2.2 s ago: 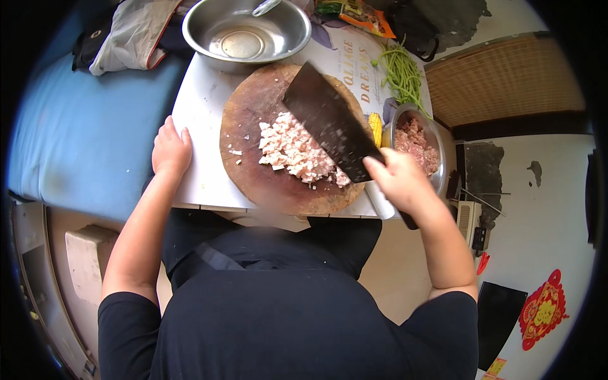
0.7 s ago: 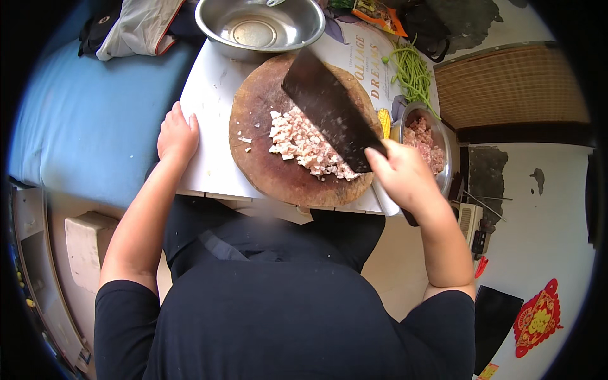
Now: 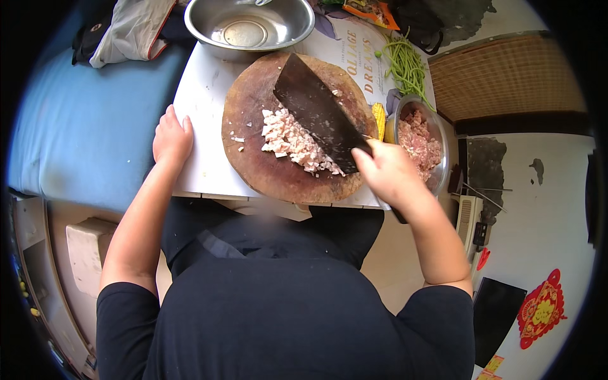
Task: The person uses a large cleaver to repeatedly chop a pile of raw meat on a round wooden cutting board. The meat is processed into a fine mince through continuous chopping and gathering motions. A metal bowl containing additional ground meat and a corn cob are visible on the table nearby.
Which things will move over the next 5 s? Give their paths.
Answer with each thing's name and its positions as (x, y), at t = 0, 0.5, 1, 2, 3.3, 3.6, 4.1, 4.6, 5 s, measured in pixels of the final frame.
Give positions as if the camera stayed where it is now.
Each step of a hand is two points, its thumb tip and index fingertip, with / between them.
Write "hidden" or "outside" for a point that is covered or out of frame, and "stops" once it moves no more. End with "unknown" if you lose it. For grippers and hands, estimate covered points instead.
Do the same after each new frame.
large dark cleaver: (322, 112) (316, 116) (339, 93) (308, 95) (308, 136) (309, 124) (331, 111) (320, 90) (315, 74)
pile of pale chopped meat: (295, 141) (300, 156) (312, 135) (301, 144) (328, 125) (311, 166) (302, 134) stops
right hand: (357, 150)/(365, 154) (350, 147)/(349, 156) (374, 145)/(377, 151) (354, 146)/(360, 148) (352, 180)/(356, 177) (351, 179)/(357, 177) (364, 150)/(370, 153) (364, 139)/(368, 143) (357, 118)/(356, 127)

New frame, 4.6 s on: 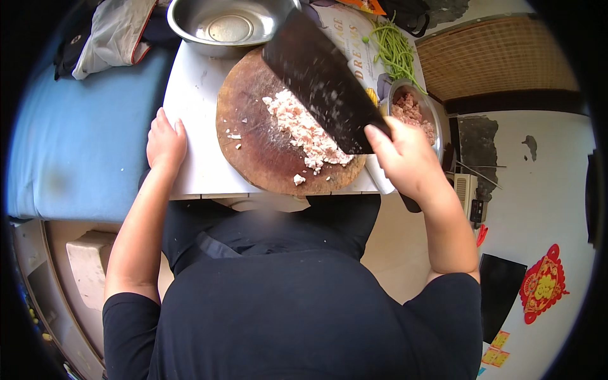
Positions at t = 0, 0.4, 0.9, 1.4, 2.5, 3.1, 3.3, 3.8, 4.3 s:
large dark cleaver: (323, 84) (318, 68) (307, 75) (310, 84) (297, 87) (320, 72) (308, 89) (320, 86) (346, 65)
right hand: (369, 131)/(372, 135) (363, 111)/(360, 120) (340, 117)/(348, 125) (344, 118)/(352, 125) (335, 123)/(342, 126) (360, 116)/(362, 125) (341, 126)/(351, 131) (359, 116)/(365, 124) (373, 106)/(372, 110)

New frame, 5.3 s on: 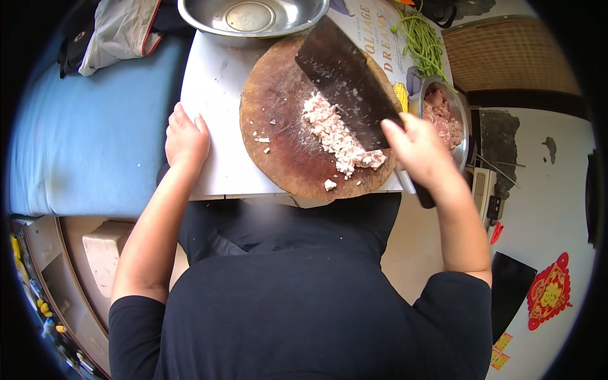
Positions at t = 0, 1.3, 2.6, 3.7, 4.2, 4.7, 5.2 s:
large dark cleaver: (347, 84) (384, 61) (409, 69) (406, 100) (387, 78) (355, 92) (353, 92)
right hand: (389, 124)/(393, 130) (415, 111)/(414, 119) (424, 122)/(421, 133) (422, 139)/(413, 141) (412, 133)/(408, 127) (399, 130)/(402, 132) (396, 129)/(401, 130)

